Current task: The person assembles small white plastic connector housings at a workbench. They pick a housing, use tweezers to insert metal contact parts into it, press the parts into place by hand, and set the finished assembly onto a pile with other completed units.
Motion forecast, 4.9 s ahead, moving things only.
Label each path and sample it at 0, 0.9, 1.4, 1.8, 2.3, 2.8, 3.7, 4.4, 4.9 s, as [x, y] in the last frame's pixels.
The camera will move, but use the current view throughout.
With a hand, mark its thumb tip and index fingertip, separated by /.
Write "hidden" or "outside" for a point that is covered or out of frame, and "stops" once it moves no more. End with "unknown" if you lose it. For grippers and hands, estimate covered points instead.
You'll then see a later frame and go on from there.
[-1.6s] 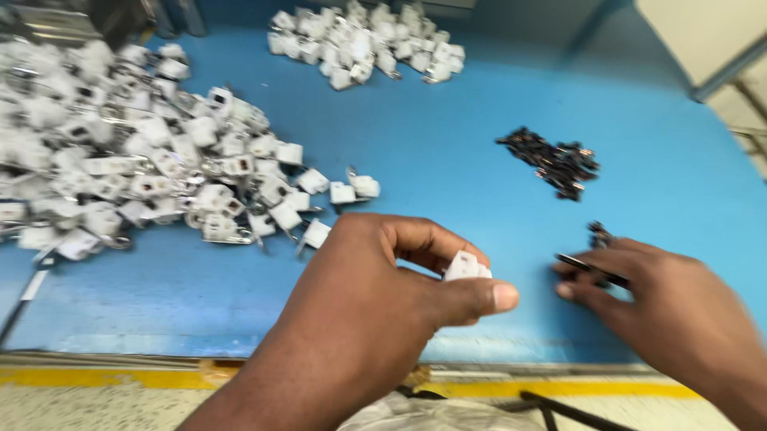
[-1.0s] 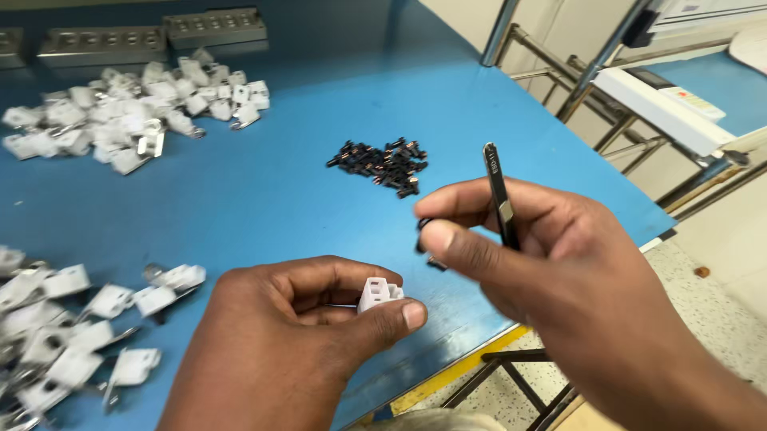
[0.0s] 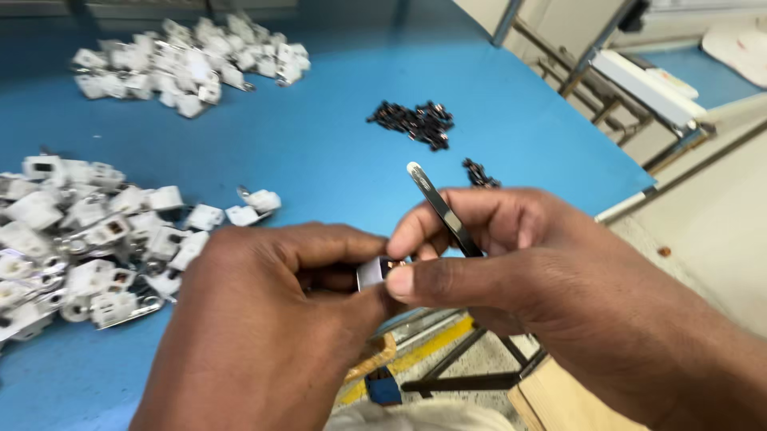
black metal tweezers: [461, 235] [505, 180] [491, 172] [470, 161] [533, 170] [572, 108] [274, 85] [410, 109] [394, 50]
white plastic connector housing: [375, 273] [448, 233] [299, 142] [343, 286] [363, 285] [361, 249] hidden hidden hidden
white plastic connector housing: hidden hidden hidden hidden hidden hidden hidden [328, 176] [318, 164]
small black and copper contact: [394, 265] hidden hidden [345, 281] [373, 279] [368, 241] hidden hidden hidden
left hand: [395, 294]/[399, 264] [470, 238]/[458, 226] [340, 181]/[320, 168] [359, 317]/[342, 300] [371, 338]/[364, 312] [365, 301]/[352, 279] [235, 240]/[202, 228] [349, 176]/[343, 176] [343, 171]/[330, 169]
right hand: [379, 272]/[390, 267] [483, 199]/[495, 219] [534, 70]/[540, 78] [491, 134]/[456, 147] [579, 130]/[519, 148] [568, 75]/[527, 79] [266, 107]/[284, 113] [382, 143]/[386, 146] [360, 93]/[370, 110]

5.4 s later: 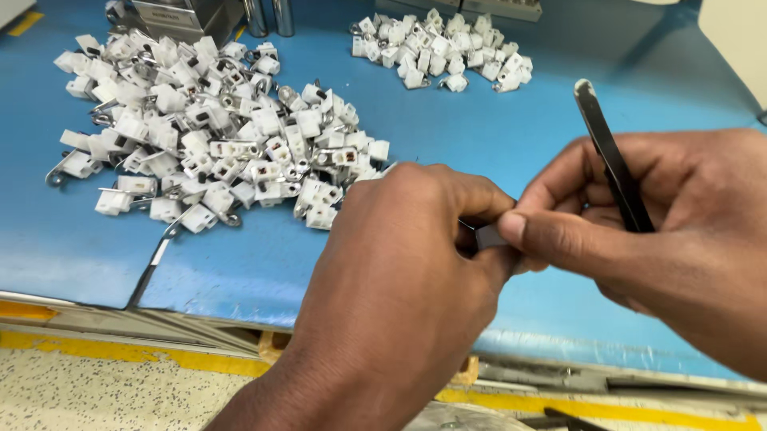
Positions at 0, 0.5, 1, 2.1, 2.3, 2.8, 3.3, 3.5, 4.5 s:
black metal tweezers: [626, 192] [682, 181] [597, 174] [735, 251] [718, 223] [637, 216] [640, 114] [619, 100] [438, 52]
white plastic connector housing: [491, 237] [479, 291] [479, 262] hidden hidden hidden hidden hidden hidden
white plastic connector housing: hidden hidden hidden [518, 219] [536, 242] [504, 183] [487, 209] [498, 198] hidden
small black and copper contact: [539, 170] [483, 281] hidden hidden hidden hidden hidden hidden hidden
small black and copper contact: hidden hidden hidden hidden hidden [533, 166] [506, 202] [518, 191] hidden
left hand: [504, 256]/[508, 252] [493, 336]/[482, 310] [489, 286]/[474, 270] [575, 242]/[530, 248] [561, 270]/[541, 259] [521, 207]/[500, 190] [497, 237]/[481, 220] [522, 223]/[501, 206] [359, 138]/[357, 101]
right hand: [535, 218]/[557, 215] [682, 21]/[633, 70] [611, 83]/[549, 96] [653, 254]/[670, 255] [665, 239]/[677, 240] [574, 178]/[559, 185] [675, 41]/[660, 18] [671, 50]/[634, 39] [423, 69]/[441, 67]

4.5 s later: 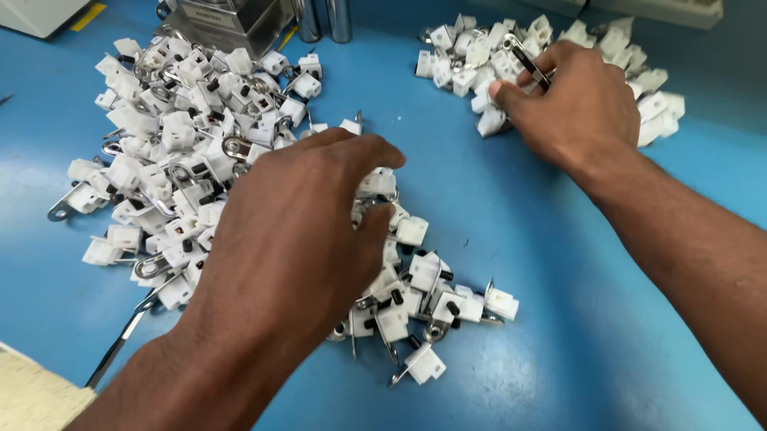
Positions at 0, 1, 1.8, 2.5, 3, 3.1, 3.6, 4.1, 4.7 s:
black metal tweezers: [537, 74] outside outside hidden hidden hidden hidden outside outside
white plastic connector housing: hidden [664, 426] outside outside outside outside outside outside [603, 402]
left hand: [387, 215]/[396, 163] outside/[663, 418] outside outside outside outside unknown
right hand: [511, 96]/[538, 93] outside outside unknown

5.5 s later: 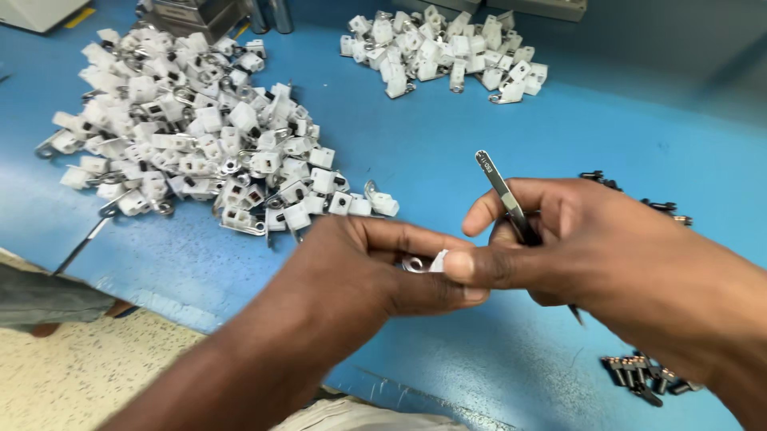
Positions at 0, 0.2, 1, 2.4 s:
black metal tweezers: [525, 231] [594, 162] [478, 80] [585, 282]
white plastic connector housing: [441, 262] [469, 260] hidden hidden
white plastic connector housing: hidden hidden [354, 171] [449, 232]
left hand: [496, 286]/[486, 266] [494, 294]/[482, 273] [365, 199]/[358, 195] [465, 243]/[456, 247]
right hand: [454, 237]/[485, 235] [584, 114]/[557, 120] [456, 93]/[464, 85] [495, 226]/[513, 243]

